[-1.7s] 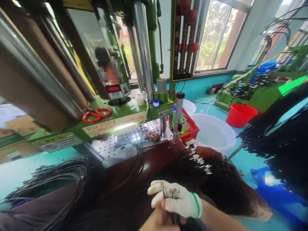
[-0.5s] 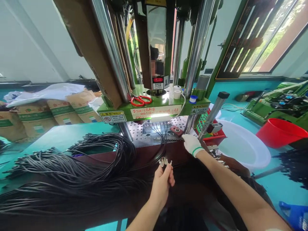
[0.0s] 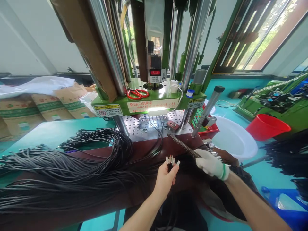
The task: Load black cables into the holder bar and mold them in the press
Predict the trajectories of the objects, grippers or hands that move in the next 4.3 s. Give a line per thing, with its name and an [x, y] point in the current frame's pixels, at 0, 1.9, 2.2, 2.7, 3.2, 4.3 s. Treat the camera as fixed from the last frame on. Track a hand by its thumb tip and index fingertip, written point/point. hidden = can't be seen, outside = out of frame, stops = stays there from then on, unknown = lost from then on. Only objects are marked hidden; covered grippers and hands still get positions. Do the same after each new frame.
bunch of black cables with metal plugs: [171, 167] [183, 169] stops
metal cable holder bar: [185, 147] [183, 151] [183, 151] [184, 153] stops
left hand: [179, 165]/[175, 168] [184, 162]/[180, 167] [185, 163]/[180, 169] [175, 155]/[173, 158] [182, 156]/[179, 163] [183, 157]/[179, 164]
right hand: [195, 160]/[195, 160] [197, 164]/[190, 157] [197, 163]/[189, 157] [197, 164]/[190, 157] [198, 165]/[191, 157] [197, 167]/[190, 158]

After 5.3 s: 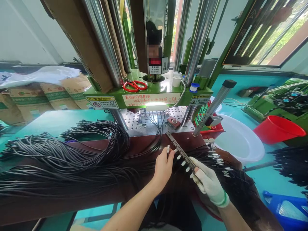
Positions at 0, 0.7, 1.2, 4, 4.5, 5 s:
bunch of black cables with metal plugs: [178, 169] [176, 167] [176, 170] [176, 156] stops
bunch of black cables with molded ends: [156, 123] [156, 123] [156, 123] [156, 123] [156, 121] [156, 131]
left hand: [172, 151]/[172, 155] [170, 149]/[166, 159] [171, 148]/[165, 159] [160, 120]/[161, 122] [157, 116]/[161, 117] [166, 127]/[168, 129]

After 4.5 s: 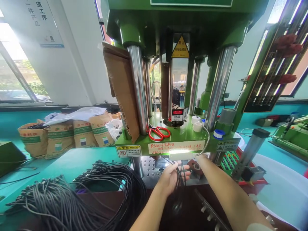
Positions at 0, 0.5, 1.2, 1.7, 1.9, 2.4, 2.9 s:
bunch of black cables with molded ends: [180, 173] [186, 195] hidden [80, 187] [90, 179] [90, 179] hidden
metal cable holder bar: hidden [172, 159] [186, 170] [186, 178] [186, 178] hidden hidden
large bundle of black cables: [79, 205] [79, 205] [79, 205] [79, 205] [79, 205] [79, 205] [92, 208]
left hand: [177, 162]/[180, 162] [190, 180]/[194, 182] [89, 171]/[90, 175] unknown

